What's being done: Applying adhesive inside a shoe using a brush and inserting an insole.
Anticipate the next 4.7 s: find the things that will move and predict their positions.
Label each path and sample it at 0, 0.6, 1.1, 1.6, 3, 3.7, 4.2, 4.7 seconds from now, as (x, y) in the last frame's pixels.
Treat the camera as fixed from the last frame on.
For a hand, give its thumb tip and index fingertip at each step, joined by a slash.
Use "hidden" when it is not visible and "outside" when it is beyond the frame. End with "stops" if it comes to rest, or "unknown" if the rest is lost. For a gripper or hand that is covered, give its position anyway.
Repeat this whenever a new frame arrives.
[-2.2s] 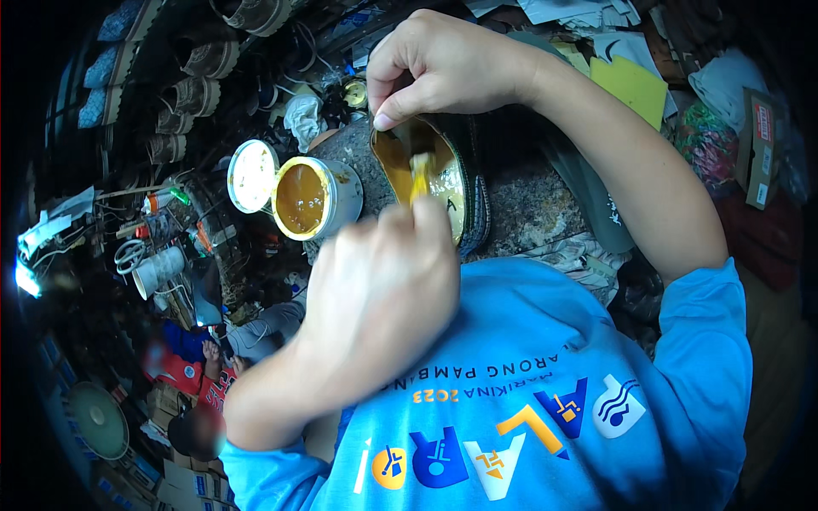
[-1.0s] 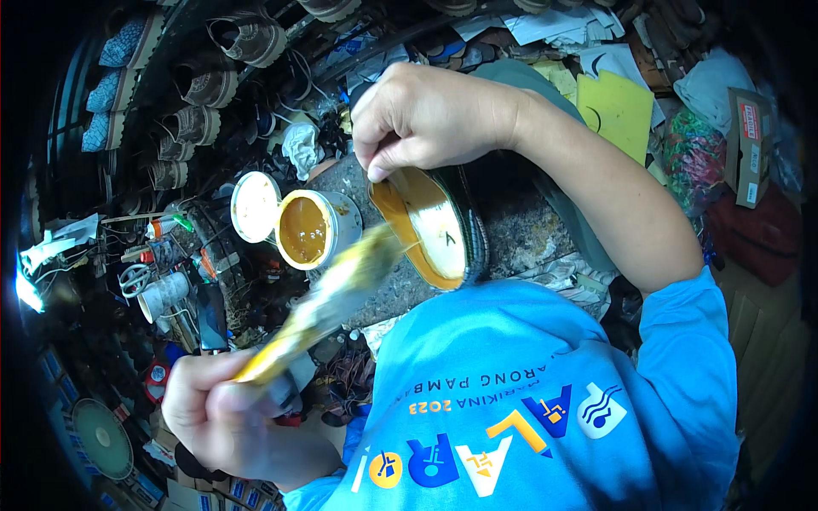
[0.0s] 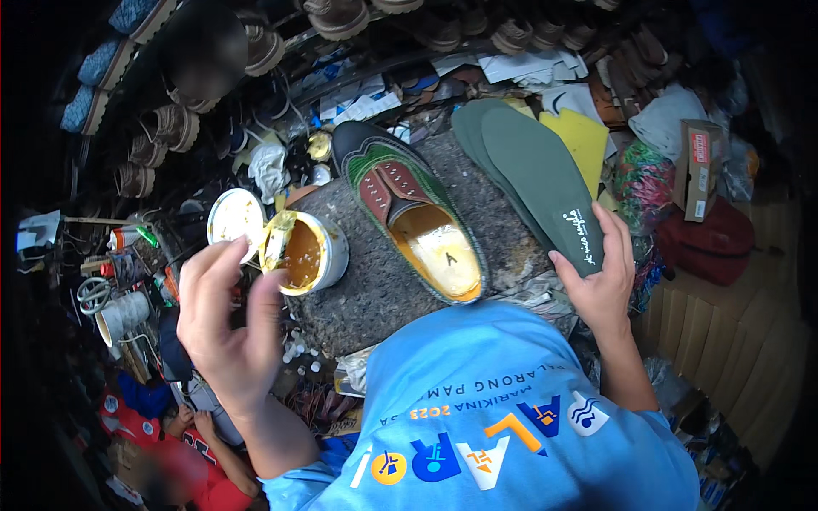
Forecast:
green and brown brogue shoe: (409, 211) (440, 264) (490, 262) (420, 175) (396, 185) (412, 161) (405, 163) (399, 184)
dark green insole with white logo: (543, 185) (387, 206) (318, 156) (343, 185) (457, 266) (419, 200) (423, 213) (445, 249)
left hand: (264, 273)/(240, 237) (318, 271)/(354, 223) (414, 285)/(401, 270) (432, 285)/(421, 282) (381, 272)/(441, 245) (405, 249)/(403, 218) (410, 318)/(405, 178) (353, 285)/(379, 275)
right hand: (558, 254)/(592, 205) (467, 315)/(481, 250) (466, 317)/(492, 269) (467, 321)/(484, 269) (423, 298)/(417, 285) (424, 299)/(422, 286) (423, 298)/(417, 285) (424, 295)/(417, 280)

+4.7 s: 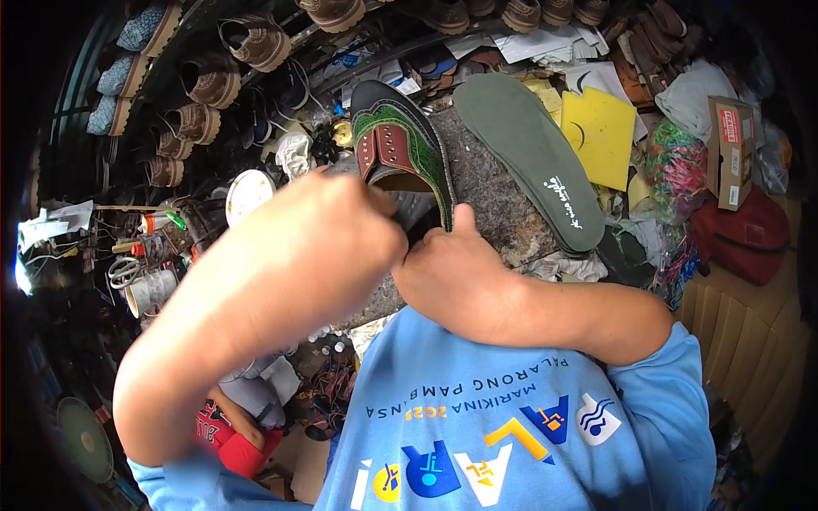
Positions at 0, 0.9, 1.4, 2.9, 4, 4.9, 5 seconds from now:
green and brown brogue shoe: (403, 164) (410, 162) (404, 156) (404, 143) (411, 145) (410, 167) (410, 167)
dark green insole with white logo: (417, 220) (414, 205) hidden (406, 196) (406, 185) (408, 212) (432, 219)
left hand: (330, 255)/(358, 247) (372, 186)/(371, 178) (396, 226)/(402, 216) (400, 156)/(388, 123) (403, 147)/(396, 105) (370, 251)/(394, 211) (403, 260)/(416, 231)
right hand: (421, 272)/(414, 257) (424, 274)/(422, 264) (423, 273)/(422, 270) (414, 258)/(418, 257) (420, 256)/(417, 251) (468, 267)/(456, 252) (496, 254)/(453, 218)

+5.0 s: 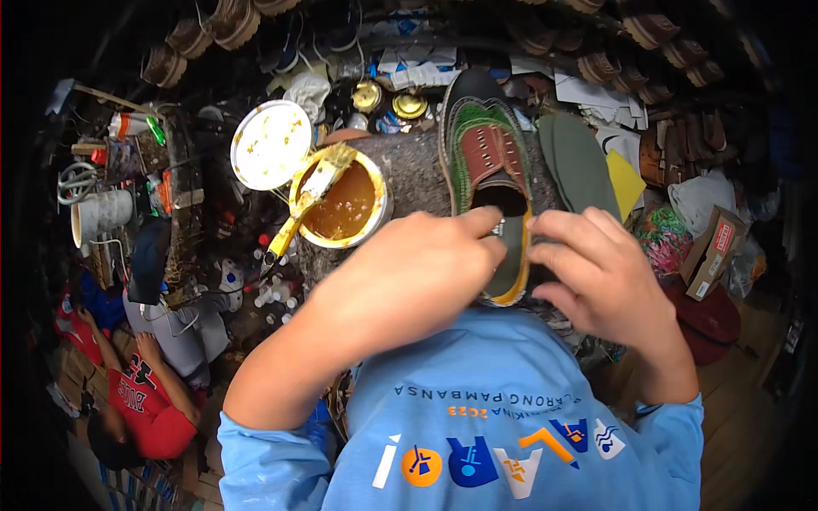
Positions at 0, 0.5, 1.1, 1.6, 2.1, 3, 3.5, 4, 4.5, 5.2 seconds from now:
yellow-handled glue brush: (303, 208) (303, 208) (303, 208) (303, 208) (303, 208) (282, 185) (280, 198) (286, 275) (95, 203) (413, 304)
dark green insole with white logo: (502, 243) (489, 235) (478, 226) (477, 222) (483, 219) (491, 210) (491, 234) (493, 238) (495, 238) (491, 229)
left hand: (458, 273)/(480, 248) (450, 260)/(465, 232) (454, 303)/(459, 299) (460, 304)/(463, 295) (442, 256)/(445, 230) (275, 231)/(260, 190) (245, 197)/(238, 205) (238, 218)/(243, 240) (45, 237)/(57, 224) (391, 351)/(381, 294)
right hand: (550, 296)/(537, 255) (509, 294)/(515, 289) (504, 283)/(506, 278) (502, 285)/(497, 279) (490, 304)/(493, 299) (488, 288)/(493, 274) (498, 299)/(504, 289) (513, 196)/(517, 172) (510, 181)/(516, 165) (487, 315)/(513, 252)

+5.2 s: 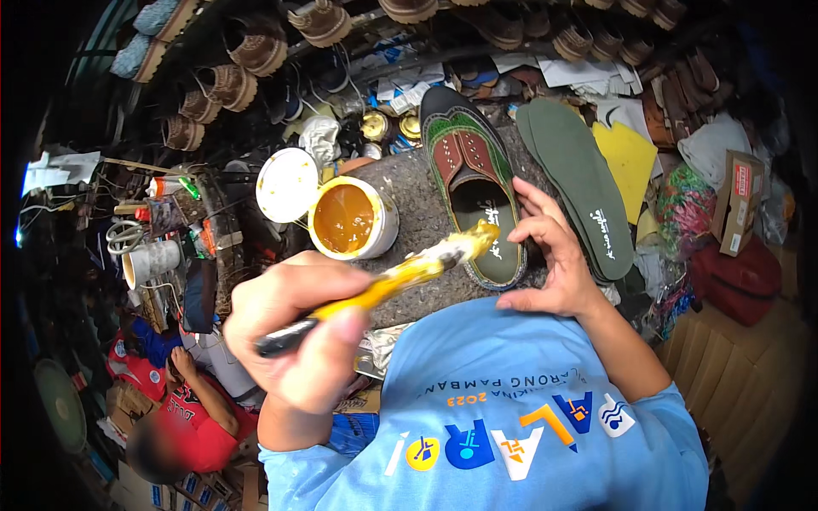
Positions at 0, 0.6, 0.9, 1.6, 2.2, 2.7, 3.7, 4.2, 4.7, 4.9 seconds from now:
yellow-handled glue brush: (383, 287) (483, 217) (487, 217) (482, 242) (492, 230) hidden hidden (499, 257) (488, 231) (492, 240)
green and brown brogue shoe: (472, 185) (475, 182) (474, 181) (472, 186) (474, 181) (474, 165) (472, 184) (464, 185) (473, 180) (472, 184)
dark green insole with white logo: (487, 224) (503, 238) (503, 236) (491, 240) (492, 225) (510, 224) (500, 235) (492, 238) (491, 241) (485, 233)
left hand: (362, 321)/(358, 282) (469, 241)/(474, 230) (466, 238)/(476, 225) (468, 261)/(476, 254) (479, 243)/(482, 248) (476, 225)/(475, 218) (457, 270)/(484, 250) (451, 269)/(487, 259) (447, 248)/(480, 241) (451, 239)/(483, 228)
right hand: (498, 304)/(512, 241) (502, 305)/(524, 242) (501, 306)/(524, 242) (494, 302)/(515, 243) (499, 303)/(521, 240) (503, 308)/(526, 240) (502, 308)/(524, 252) (498, 310)/(516, 256) stops

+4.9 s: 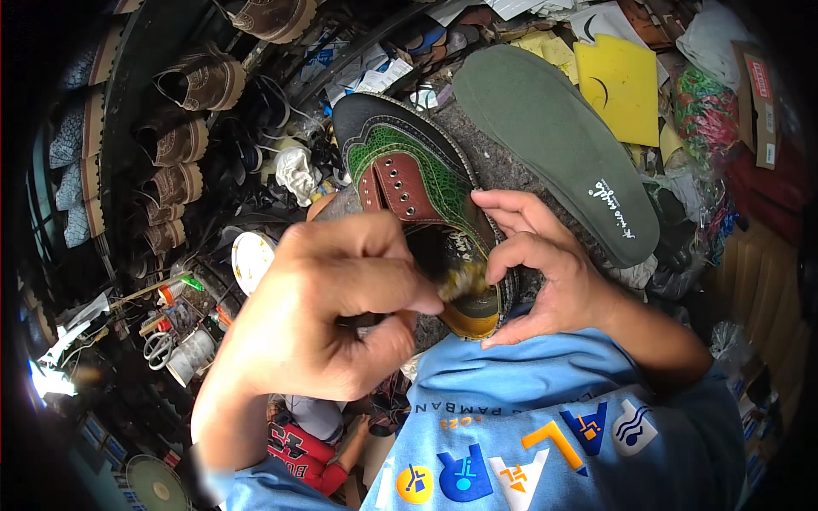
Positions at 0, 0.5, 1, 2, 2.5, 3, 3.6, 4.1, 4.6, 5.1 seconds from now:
yellow-handled glue brush: (454, 286) (416, 242) (456, 289) (441, 257) (441, 292) (455, 300) (451, 302) (465, 296) (353, 339) (327, 374)
green and brown brogue shoe: (424, 204) (425, 205) (434, 191) (431, 188) (429, 193) (427, 195) (431, 196) (442, 186) (432, 192) (420, 177)
dark green insole with white logo: (458, 258) (458, 265) (466, 249) (477, 249) (461, 257) (453, 252) (456, 253) (469, 242) (461, 245) (466, 223)
left hand: (389, 321)/(423, 296) (390, 302)/(417, 275) (457, 357)/(478, 333) (441, 307)/(461, 288) (429, 350)/(452, 327) (437, 356)/(453, 332) (449, 333)/(451, 331) (440, 335)/(453, 315) (302, 403)/(303, 362) (273, 367)/(288, 376)
right hand: (488, 337)/(491, 279) (485, 335)/(490, 276) (498, 322)/(500, 255) (497, 325)/(499, 256) (491, 327)/(492, 259) (490, 328)/(491, 262) (492, 329)/(495, 264) (503, 332)/(510, 262) (487, 326)/(473, 256) (484, 295)/(511, 270)

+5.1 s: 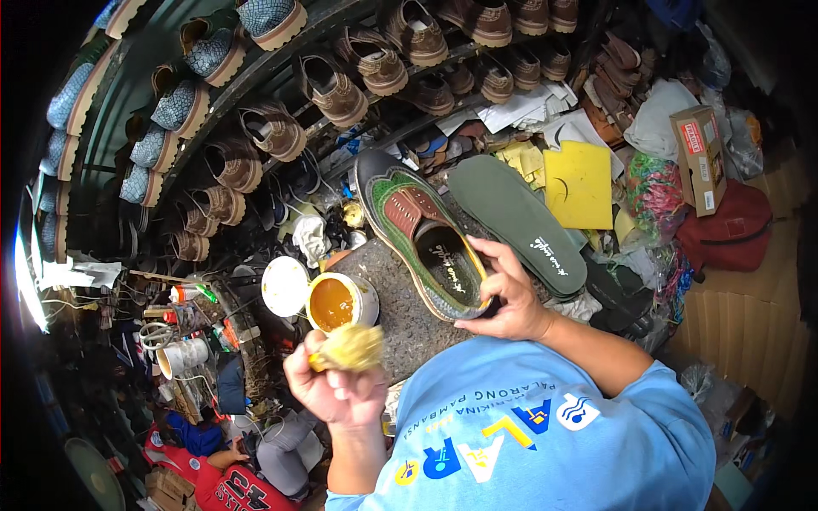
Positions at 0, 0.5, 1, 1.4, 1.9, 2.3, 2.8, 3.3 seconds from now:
yellow-handled glue brush: (339, 354) (258, 355) (274, 352) (277, 337) (280, 321) (316, 311) (274, 342) (158, 362)
green and brown brogue shoe: (422, 236) (436, 132) outside outside stops
dark green insole with white logo: (450, 266) (470, 199) hidden hidden hidden hidden hidden hidden
green and brown brogue shoe: hidden outside outside outside (424, 245) (409, 266) (412, 259) (413, 269)
left hand: (293, 344)/(310, 344) (230, 367)/(253, 366) (231, 373)/(260, 383) (233, 375)/(246, 355) (250, 338)/(255, 332) (297, 310)/(303, 315) (235, 337)/(245, 346) (126, 389)/(144, 394)
right hand: (460, 322)/(479, 296) (473, 263)/(508, 251) outside outside (457, 338)/(454, 315) (441, 272)/(436, 252) (427, 239)/(423, 232) (431, 242)/(431, 235)

